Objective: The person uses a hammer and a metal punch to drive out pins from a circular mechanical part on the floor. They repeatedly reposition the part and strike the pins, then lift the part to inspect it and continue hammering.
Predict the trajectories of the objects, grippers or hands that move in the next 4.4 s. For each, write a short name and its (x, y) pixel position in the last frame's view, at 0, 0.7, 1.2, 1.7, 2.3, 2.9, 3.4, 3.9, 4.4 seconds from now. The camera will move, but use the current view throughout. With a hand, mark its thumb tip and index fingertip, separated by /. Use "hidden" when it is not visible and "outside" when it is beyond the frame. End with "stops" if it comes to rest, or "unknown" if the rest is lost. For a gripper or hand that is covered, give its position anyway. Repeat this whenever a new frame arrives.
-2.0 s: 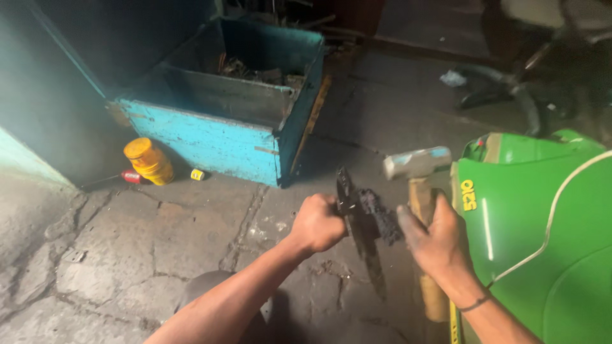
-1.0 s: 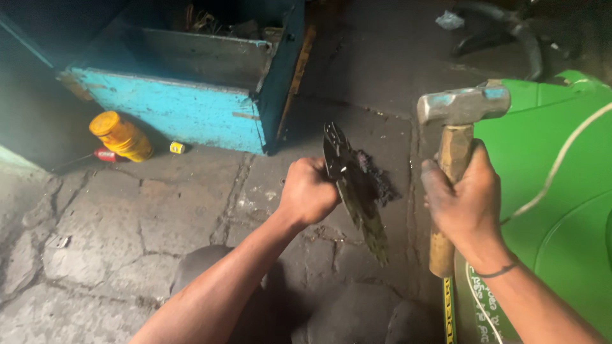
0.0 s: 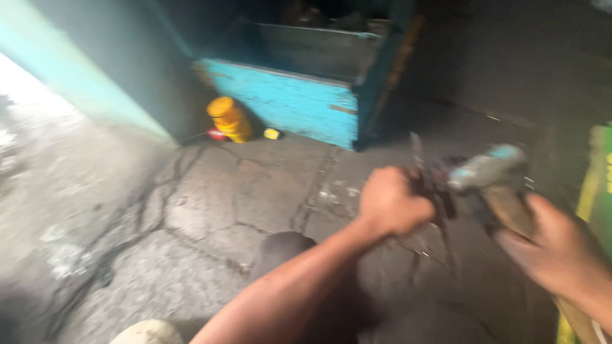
wooden-handled hammer: (516, 222) (497, 242) (472, 241) (564, 233) outside (526, 234) (493, 339) (525, 305) (525, 305)
round metal clutch disc: (432, 196) (457, 219) (413, 242) (428, 195) (447, 187) (439, 195) (426, 211) (480, 194) (471, 226)
left hand: (439, 209)/(423, 193) (455, 226)/(446, 224) (448, 254)/(435, 251) (451, 240)/(423, 193) (467, 243)/(439, 181) (459, 242)/(420, 195) (443, 232)/(407, 196) (524, 179)/(480, 170) (523, 241)/(491, 228)
right hand: (504, 238)/(519, 219) (472, 252)/(480, 212) (453, 255)/(477, 239) (515, 221)/(541, 206) (576, 190)/outside (495, 238)/(510, 209) (467, 274)/(467, 268) outside outside

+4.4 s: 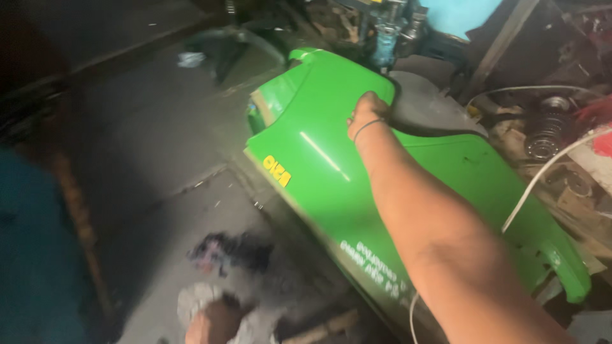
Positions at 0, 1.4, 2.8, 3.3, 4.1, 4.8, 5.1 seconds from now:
round metal clutch disc: (229, 320) hidden hidden hidden hidden (224, 341) (224, 341)
flat brown slab: (427, 70) (465, 69) (379, 69) (375, 72) (376, 67) (144, 323) outside
hollow metal cylinder: hidden hidden (443, 64) (459, 89) (455, 48) (210, 184) outside
left hand: (266, 287)/(247, 295) (374, 186)/(392, 164) (363, 130)/(345, 108) (363, 135)/(348, 111) (365, 129)/(354, 105) outside outside
right hand: (369, 96)/(364, 95) (492, 73)/(488, 84) (436, 39)/(439, 53) (453, 106)/(466, 102) (432, 85)/(448, 77) (224, 191)/(240, 167) outside/(178, 341)

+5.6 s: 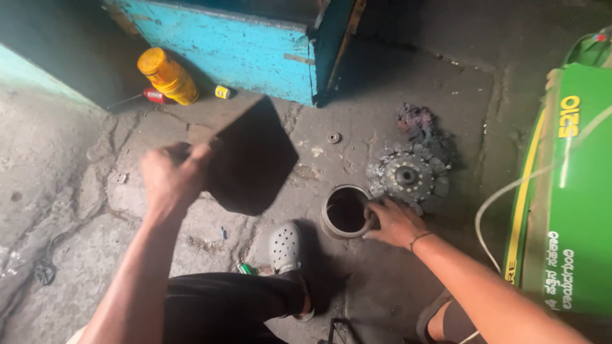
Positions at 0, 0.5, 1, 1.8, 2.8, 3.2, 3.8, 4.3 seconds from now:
wooden-handled hammer: (422, 247) (422, 247) (422, 247) (422, 247) (422, 247) (403, 226) (363, 202) (358, 215)
round metal clutch disc: (407, 177) (407, 177) (407, 177) (419, 133) (286, 212) (286, 207) (294, 210) (296, 210)
flat brown slab: (249, 158) (349, 208) (349, 215) stops
left hand: (213, 143)/(196, 156) (306, 226)/(307, 230) (329, 205)/(315, 182) (328, 179)/(304, 162) (252, 168)/(248, 184) (264, 175)/(252, 186) (273, 176)/(255, 189) (277, 178)/(255, 188)
right hand: (366, 236)/(366, 211) (385, 190)/(406, 191) (423, 185)/(424, 192) (430, 129)/(439, 120) (426, 243)/(431, 225) (429, 244)/(428, 240) (393, 205)/(410, 211) (385, 210)/(393, 215)

